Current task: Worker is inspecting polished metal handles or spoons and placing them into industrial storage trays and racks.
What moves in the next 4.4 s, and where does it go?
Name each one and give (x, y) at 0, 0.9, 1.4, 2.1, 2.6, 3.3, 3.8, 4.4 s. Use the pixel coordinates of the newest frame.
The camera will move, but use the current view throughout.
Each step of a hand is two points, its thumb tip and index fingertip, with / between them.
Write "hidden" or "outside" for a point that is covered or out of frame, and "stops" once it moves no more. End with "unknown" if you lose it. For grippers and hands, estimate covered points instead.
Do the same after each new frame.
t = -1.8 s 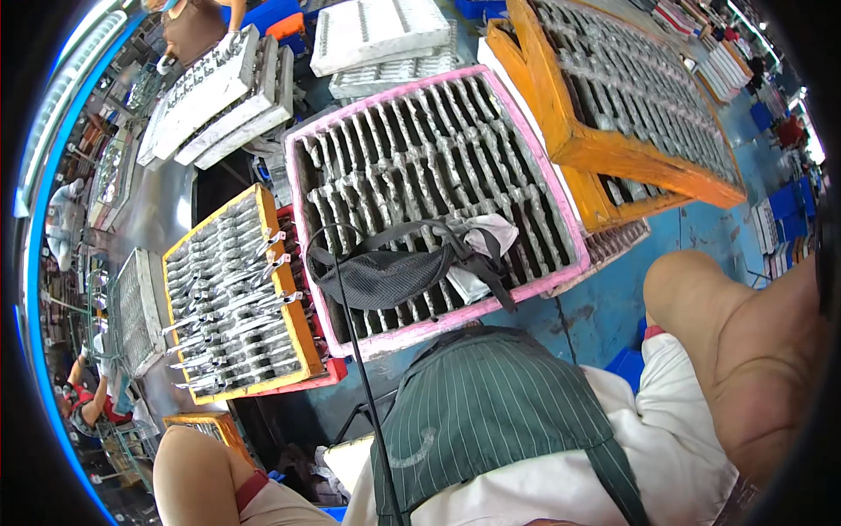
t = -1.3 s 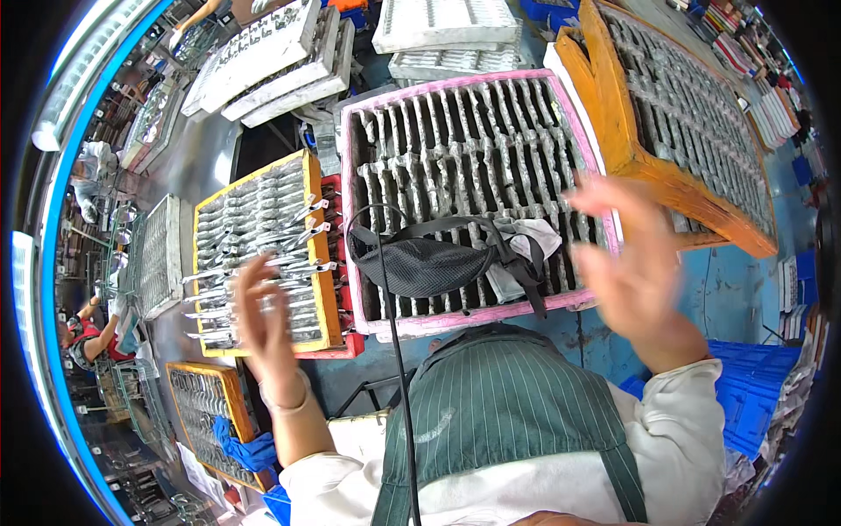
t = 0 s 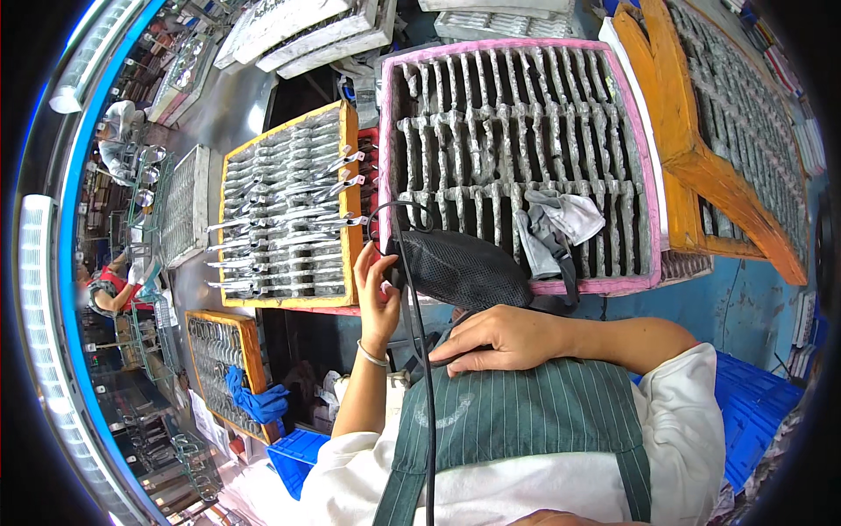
black mesh waist pouch: (457, 271) (369, 282) (309, 347) (363, 423) hidden hidden hidden hidden
left hand: (388, 293)/(393, 258) (260, 309)/(299, 291) (219, 357)/(244, 351) (327, 432)/(338, 441) (384, 454)/(383, 460) (382, 437)/(379, 442) (387, 408)/(381, 412) (398, 402)/(391, 405)
right hand: (460, 375)/(432, 363) (464, 372)/(429, 351) (457, 327)/(435, 316) unknown

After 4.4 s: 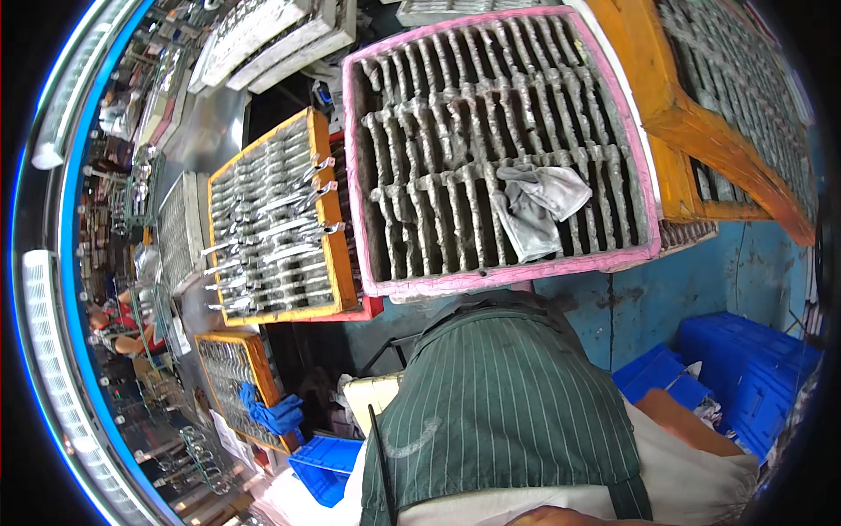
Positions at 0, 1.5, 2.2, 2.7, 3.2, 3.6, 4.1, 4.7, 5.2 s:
left hand: (394, 405)/(387, 408) (395, 334)/(417, 351) (450, 302)/(458, 313) (495, 315)/(501, 327) (500, 320)/(504, 314) (411, 374)/(415, 362) (427, 398)/(428, 383) (365, 417)/(369, 384) outside
right hand: (636, 422)/(636, 419) (627, 366)/(625, 362) (574, 307)/(567, 318) (535, 313)/(530, 330) (528, 320)/(528, 332) (556, 330)/(548, 315) (578, 305)/(554, 289) (582, 279)/(567, 260) (560, 213)/(543, 188)

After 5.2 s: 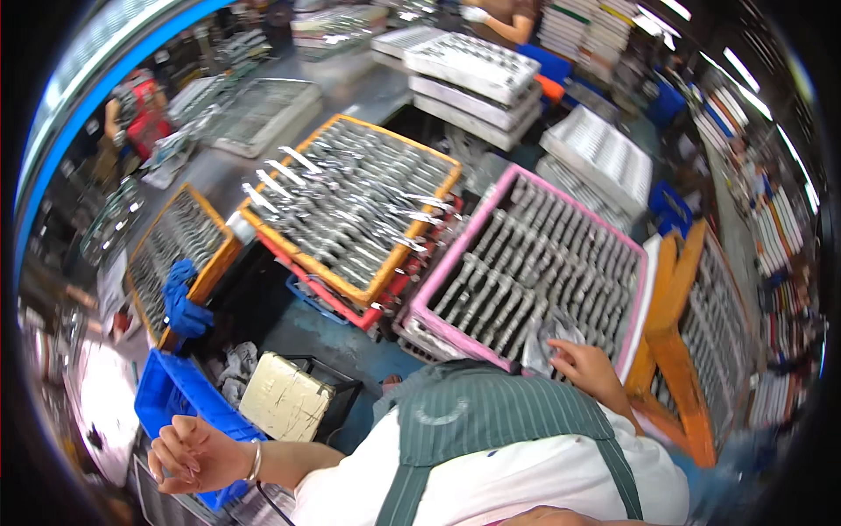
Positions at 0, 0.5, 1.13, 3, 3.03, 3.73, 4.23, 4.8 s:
light blue face mask: hidden hidden hidden hidden hidden (505, 330) (522, 314) (523, 329)
left hand: (162, 485)/(165, 475) (109, 485)/(110, 474) (283, 370)/(289, 372) (441, 346)/(455, 341) (442, 347)/(455, 341) (490, 315)/(490, 304) (486, 314)/(492, 306) (493, 320)/(474, 286)
right hand: (553, 365)/(552, 346) (535, 344)/(522, 340) (468, 356)/(457, 355) (454, 375)/(443, 369) (458, 373)/(446, 367) (526, 326)/(524, 308) (545, 310)/(548, 292) (545, 315)/(547, 306)

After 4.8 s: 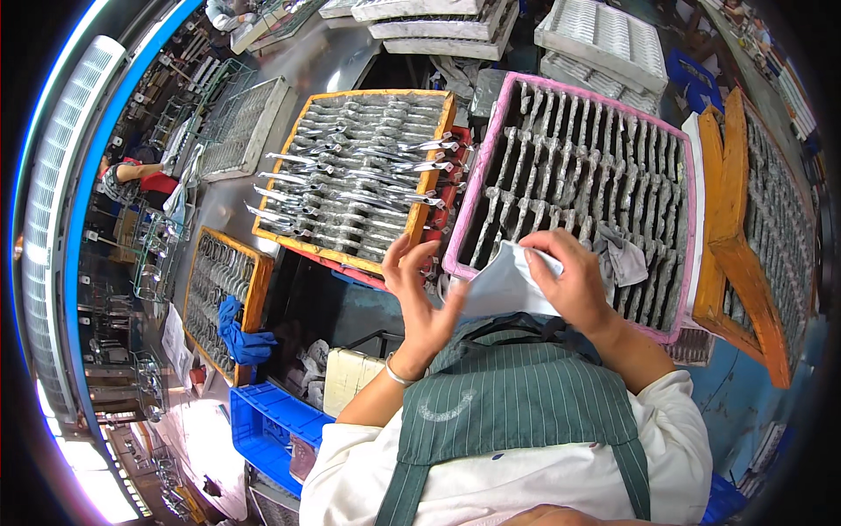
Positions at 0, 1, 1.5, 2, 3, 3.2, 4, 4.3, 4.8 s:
light blue face mask: (506, 283) (577, 468) hidden hidden hidden hidden hidden hidden hidden
grey-white work glove: (626, 259) (626, 259) (626, 259) (626, 259) (619, 249) (593, 263) (573, 273) stops
left hand: (468, 280)/(431, 247) outside unknown
right hand: (533, 256)/(531, 245) (739, 495)/(714, 498) unknown

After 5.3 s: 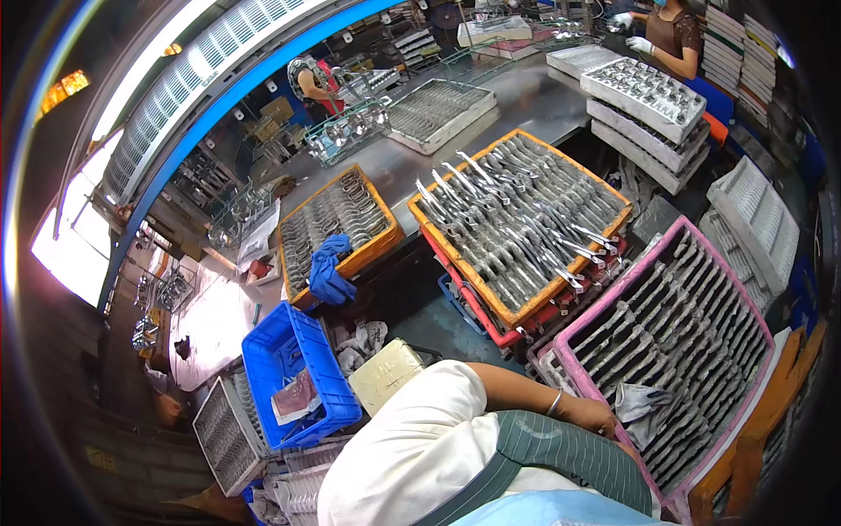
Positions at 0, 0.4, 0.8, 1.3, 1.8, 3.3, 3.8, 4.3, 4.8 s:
grey-white work glove: (639, 401) (639, 401) (639, 401) (639, 401) (639, 401) (626, 412) (641, 420) (641, 412) (655, 397)
left hand: (596, 448)/(600, 443) (599, 446)/(604, 442) (589, 441)/(594, 436) (586, 445)/(593, 439) (576, 445)/(580, 439) (613, 427)/(620, 418) (630, 438)/(628, 434) (627, 454)/(630, 450) (630, 461)/(631, 456)
right hand: (598, 454)/(596, 448) (602, 450)/(600, 445) (600, 454)/(599, 450) (600, 452)/(599, 453) (596, 458)/(596, 459) (615, 432)/(629, 429) (629, 449)/(641, 452) (642, 442)/(645, 433) (680, 418)/(679, 406)

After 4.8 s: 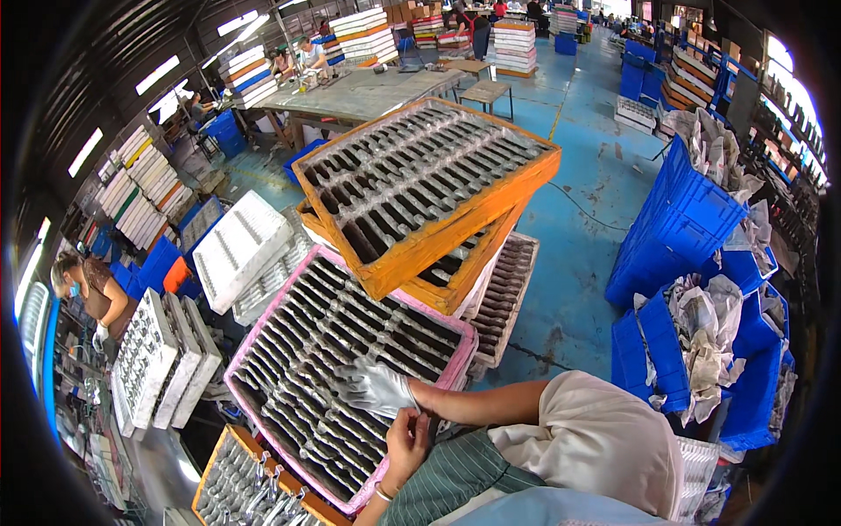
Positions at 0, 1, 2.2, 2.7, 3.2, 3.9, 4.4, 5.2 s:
grey-white work glove: hidden (408, 412) outside outside outside outside hidden hidden
left hand: (424, 419)/(419, 420) outside outside outside outside outside outside unknown
right hand: (379, 365)/(371, 366) (426, 421)/(417, 416) outside outside outside outside outside unknown

